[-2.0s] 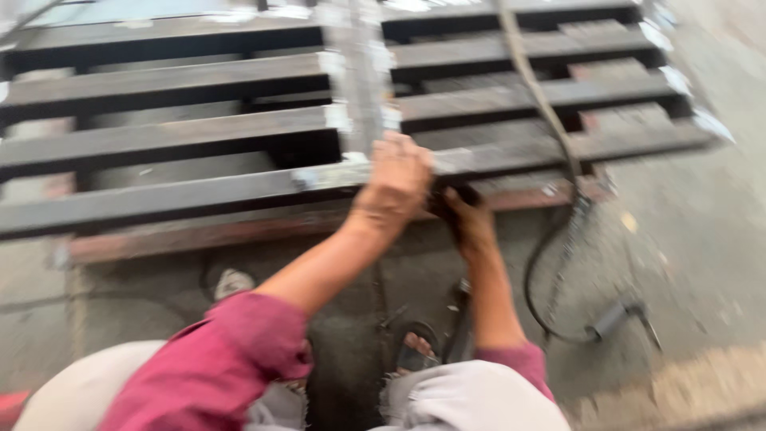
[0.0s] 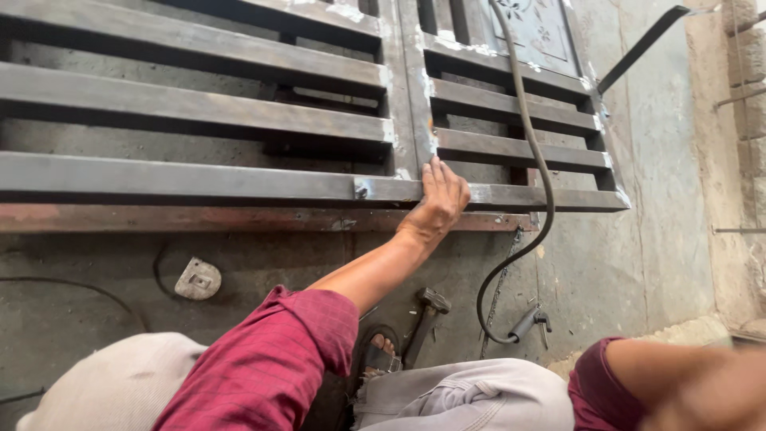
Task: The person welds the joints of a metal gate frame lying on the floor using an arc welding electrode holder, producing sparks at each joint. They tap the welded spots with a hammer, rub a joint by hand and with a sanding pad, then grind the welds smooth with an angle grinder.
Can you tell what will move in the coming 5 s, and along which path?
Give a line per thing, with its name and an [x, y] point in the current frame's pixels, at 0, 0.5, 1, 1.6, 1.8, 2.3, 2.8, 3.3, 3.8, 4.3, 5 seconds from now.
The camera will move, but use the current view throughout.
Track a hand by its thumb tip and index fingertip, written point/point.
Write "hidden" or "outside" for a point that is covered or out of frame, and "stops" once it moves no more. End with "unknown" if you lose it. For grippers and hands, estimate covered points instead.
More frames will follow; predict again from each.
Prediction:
left hand: [455, 192]/[454, 170] [439, 195]/[443, 172] [435, 194]/[438, 171] [417, 192]/[427, 172] [410, 192]/[421, 173] [405, 187]/[412, 170] [430, 192]/[440, 170] [432, 194]/[442, 172] [431, 189]/[441, 166] [429, 206]/[437, 170] [430, 195]/[440, 173]

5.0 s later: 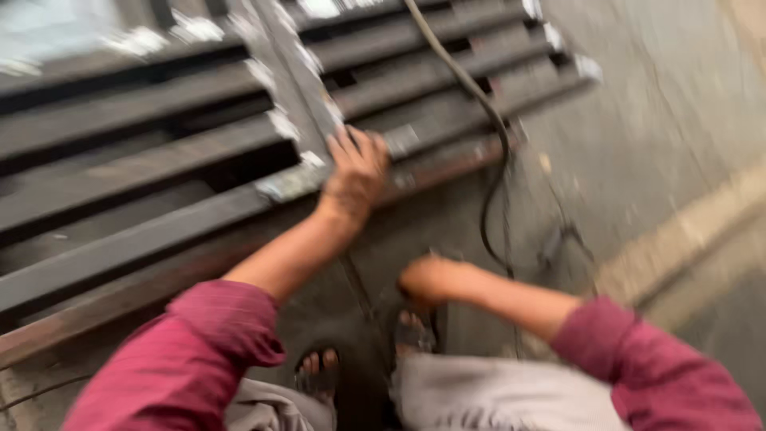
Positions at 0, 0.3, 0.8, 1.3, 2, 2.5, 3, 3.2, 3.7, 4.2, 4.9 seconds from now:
left hand: [371, 159]/[368, 134] [370, 159]/[366, 134] [381, 151]/[375, 125] [383, 153]/[378, 124] [393, 126]/[385, 108] [396, 128]/[386, 109] [394, 130]/[384, 111] [394, 129]/[385, 110] [388, 136]/[382, 110] [391, 116]/[381, 99] [389, 142]/[381, 115]
right hand: [416, 305]/[418, 298] [454, 280]/[439, 272] [431, 259]/[430, 253] [429, 254]/[430, 249] [424, 242]/[425, 237] [424, 243]/[425, 239] [428, 237]/[428, 235] [427, 237]/[427, 235] [427, 236]/[428, 235] [404, 235]/[406, 234] [425, 238]/[426, 236]

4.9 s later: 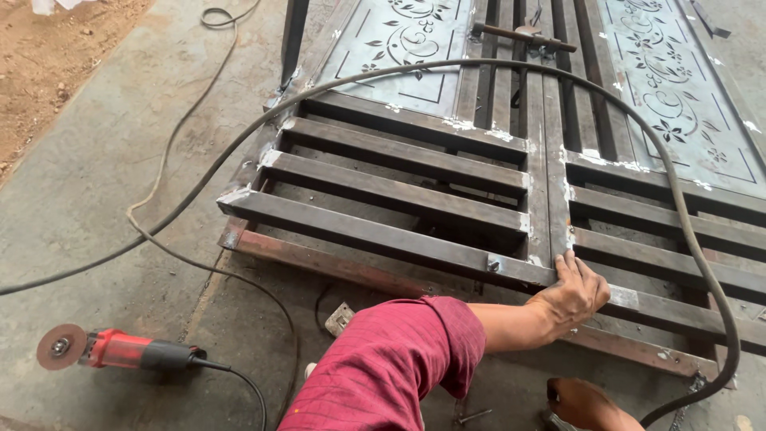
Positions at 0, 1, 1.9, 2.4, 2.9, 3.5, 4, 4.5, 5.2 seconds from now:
left hand: [583, 292]/[592, 267] [576, 293]/[586, 269] [562, 294]/[576, 272] [549, 289]/[565, 271] [549, 289]/[565, 272] [544, 287]/[564, 270] [548, 289]/[566, 271] [555, 291]/[572, 272] [559, 288]/[573, 271]
right hand: [551, 399]/[552, 397] [545, 401]/[548, 397] [574, 327]/[564, 321] [590, 320]/[578, 316] [590, 322]/[582, 318] [593, 317]/[586, 316] [602, 328]/[627, 321] [609, 309]/[625, 281] [614, 306]/[625, 284]

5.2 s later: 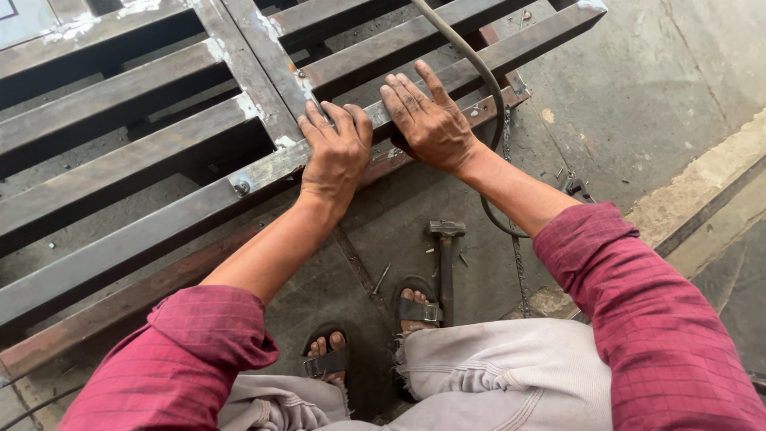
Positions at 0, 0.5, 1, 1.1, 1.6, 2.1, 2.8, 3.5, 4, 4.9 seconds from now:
left hand: [346, 127]/[342, 102] [348, 129]/[345, 103] [371, 112]/[358, 88] [373, 113]/[361, 87] [376, 114]/[361, 86] [369, 118]/[358, 92] [361, 121]/[354, 93] [370, 120]/[360, 93] [367, 133]/[357, 100] [357, 130]/[349, 103]
right hand: [391, 110]/[383, 81] [395, 115]/[385, 81] [404, 117]/[398, 75] [405, 117]/[399, 75] [408, 118]/[401, 74] [404, 118]/[400, 76] [406, 121]/[399, 78] [280, 37]/[277, 24] [247, 27]/[252, 26] [407, 70]/[427, 70]

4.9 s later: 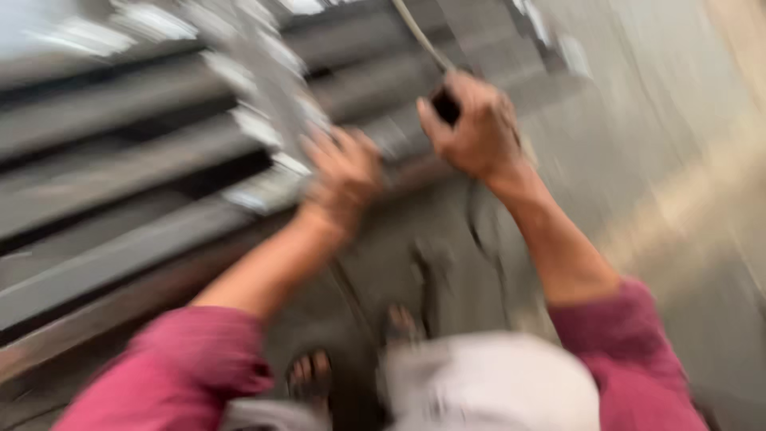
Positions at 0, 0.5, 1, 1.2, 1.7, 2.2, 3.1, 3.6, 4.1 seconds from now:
short-handled steel hammer: [426, 281] [439, 285] [518, 273] [616, 232] [370, 170] [342, 130] [383, 124] [368, 152] [462, 100]
left hand: [356, 157]/[350, 131] [338, 156]/[332, 143] [355, 154]/[350, 131] [365, 149]/[356, 126] [357, 138]/[387, 122] [392, 151]/[385, 122] [382, 144]/[375, 115] [386, 152]/[386, 118] [376, 141]/[366, 116]
right hand: [412, 107]/[430, 108] [419, 276]/[445, 274] [474, 271]/[493, 249] [528, 223]/[532, 176] [344, 172]/[339, 142] [325, 126]/[311, 108] [350, 118]/[352, 111] [343, 169]/[332, 148] [426, 99]/[446, 76]

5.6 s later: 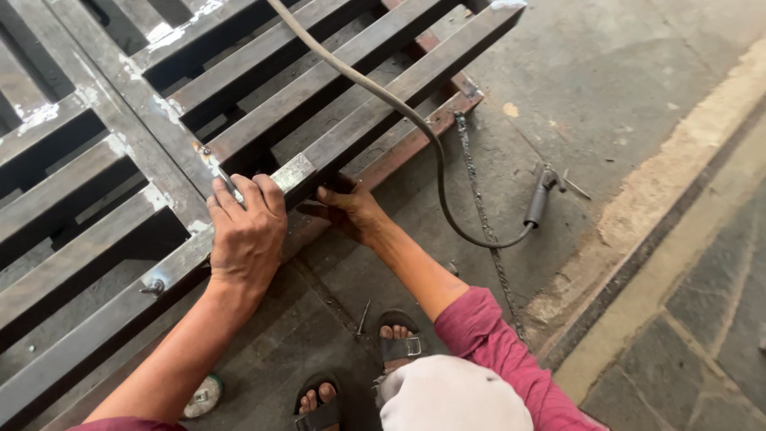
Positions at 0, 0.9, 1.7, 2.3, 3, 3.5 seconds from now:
small dark oblong sanding pad: hidden hidden hidden hidden outside [334, 187]
left hand: [261, 196]/[250, 176] [263, 193]/[251, 174] [269, 186]/[256, 164] [285, 182]/[272, 157] [281, 185]/[268, 158] [270, 190]/[257, 164]
right hand: [316, 186]/[305, 171] [307, 186]/[298, 173] [331, 180]/[329, 173] [643, 162]/[612, 149] outside [342, 207]/[347, 183]

